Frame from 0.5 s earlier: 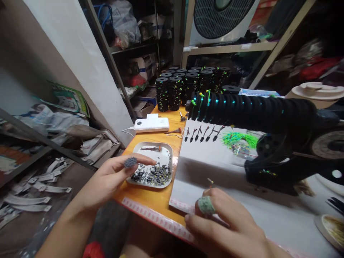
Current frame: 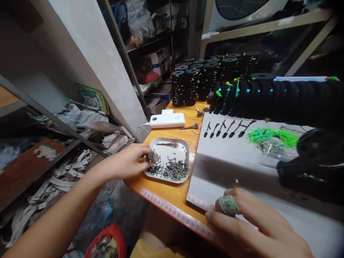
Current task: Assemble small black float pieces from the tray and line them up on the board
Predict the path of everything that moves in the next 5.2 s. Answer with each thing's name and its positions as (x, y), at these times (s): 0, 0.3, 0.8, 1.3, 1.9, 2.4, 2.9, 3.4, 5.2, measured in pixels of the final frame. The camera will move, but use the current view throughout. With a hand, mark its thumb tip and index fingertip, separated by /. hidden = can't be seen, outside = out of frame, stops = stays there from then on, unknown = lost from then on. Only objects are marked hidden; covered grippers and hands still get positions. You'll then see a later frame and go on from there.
small black oval float piece: hidden hidden hidden hidden (213, 201) (213, 204) (212, 205) (218, 204) (214, 211)
thin black stem with brass tip: (236, 182) (236, 182) (241, 180) hidden hidden hidden hidden hidden (272, 137)
left hand: (154, 161)/(153, 166) (154, 168)/(154, 169) (155, 163)/(157, 163) (161, 161)/(164, 163) (212, 200)/(203, 193) (214, 203)/(204, 197) (213, 205)/(202, 196) (217, 203)/(206, 198) (201, 190)/(194, 186)
right hand: (221, 223)/(210, 223) (220, 221)/(207, 222) (229, 215)/(214, 219) (227, 204)/(218, 210) (238, 207)/(234, 211) (239, 212)/(238, 216) (240, 214)/(235, 217) (232, 207)/(218, 199) (239, 227)/(223, 228)

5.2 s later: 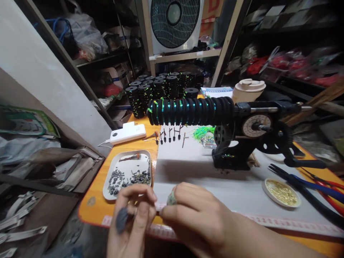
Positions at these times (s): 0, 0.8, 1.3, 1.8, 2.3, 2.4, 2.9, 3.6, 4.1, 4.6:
small black oval float piece: (158, 213) hidden hidden hidden hidden hidden hidden hidden hidden (189, 149)
thin black stem with brass tip: (184, 140) (184, 140) (184, 140) (184, 140) (184, 140) (184, 140) (184, 140) (184, 140) (184, 140) (192, 136)
left hand: (147, 197)/(145, 195) (172, 195)/(175, 215) (158, 194)/(156, 203) (157, 212)/(157, 209) (158, 212)/(157, 208) (157, 212)/(155, 208) (157, 210)/(160, 204) (130, 201)/(138, 213) (172, 193)/(172, 189) (155, 207)/(158, 208)
right hand: (172, 218)/(166, 224) (172, 192)/(168, 198) (175, 193)/(170, 200) (174, 198)/(170, 206) (175, 200)/(172, 209) (175, 202)/(172, 209) (177, 202)/(173, 208) (184, 192)/(183, 198) (181, 189)/(179, 196) (200, 148)/(190, 144)

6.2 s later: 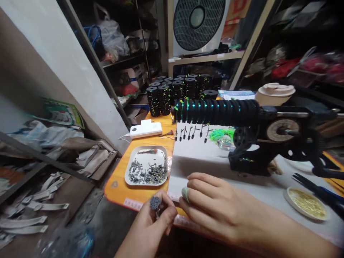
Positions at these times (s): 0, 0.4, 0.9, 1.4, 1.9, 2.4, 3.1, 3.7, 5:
bunch of thin wires with orange beads: (148, 151) (151, 151) (182, 173) (182, 177) (164, 187) (164, 188) (175, 191) (172, 188) (160, 161)
left hand: (175, 204)/(173, 220) (149, 152)/(150, 151) (188, 173)/(185, 176) (189, 180)/(187, 179) (174, 185)/(174, 195) (175, 186)/(175, 199) (190, 189)/(186, 196) (185, 186)/(180, 195) (179, 173)/(184, 173)
right hand: (186, 213)/(185, 212) (197, 188)/(194, 194) (197, 178)/(192, 177) (199, 179)/(198, 183) (200, 180)/(194, 182) (201, 182)/(194, 187) (199, 189)/(198, 198) (197, 190)/(192, 191) (205, 174)/(202, 178)

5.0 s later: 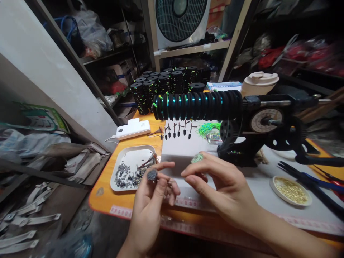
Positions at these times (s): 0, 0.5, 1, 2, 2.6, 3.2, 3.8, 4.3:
left hand: (163, 176)/(168, 175) (175, 181)/(181, 174) (181, 188)/(175, 174) (157, 201)/(165, 202) (159, 206)/(163, 202) (159, 201)/(167, 205) (127, 159)/(127, 163) (134, 164)/(135, 165)
right hand: (187, 176)/(185, 180) (183, 178)/(177, 181) (183, 178)/(179, 181) (182, 191)/(176, 197) (182, 194)/(175, 202) (183, 200)/(179, 205) (184, 191)/(181, 199) (184, 188)/(180, 196)

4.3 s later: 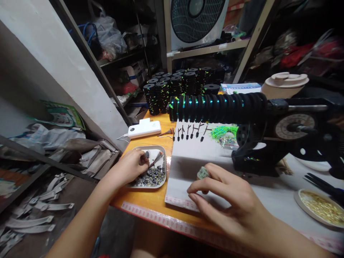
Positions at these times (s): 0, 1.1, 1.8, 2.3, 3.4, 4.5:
left hand: (145, 163)/(146, 164) (191, 191)/(185, 192) (191, 192)/(184, 192) (189, 194)/(186, 199) (169, 188)/(170, 191) (193, 188)/(199, 197)
right hand: (198, 192)/(193, 199) (203, 196)/(208, 203) (202, 194)/(206, 204) (197, 192)/(195, 199) (190, 213)/(182, 213) (196, 185)/(195, 190)

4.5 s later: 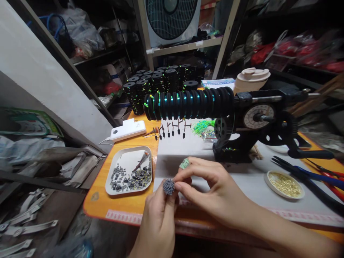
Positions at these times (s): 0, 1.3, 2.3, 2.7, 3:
left hand: (175, 186)/(182, 193) (155, 202)/(154, 204) (134, 197)/(138, 204) (135, 156)/(133, 159) (143, 157)/(142, 160)
right hand: (178, 183)/(176, 188) (178, 191)/(172, 197) (185, 195)/(180, 202) (183, 192)/(181, 199) (180, 187)/(175, 193)

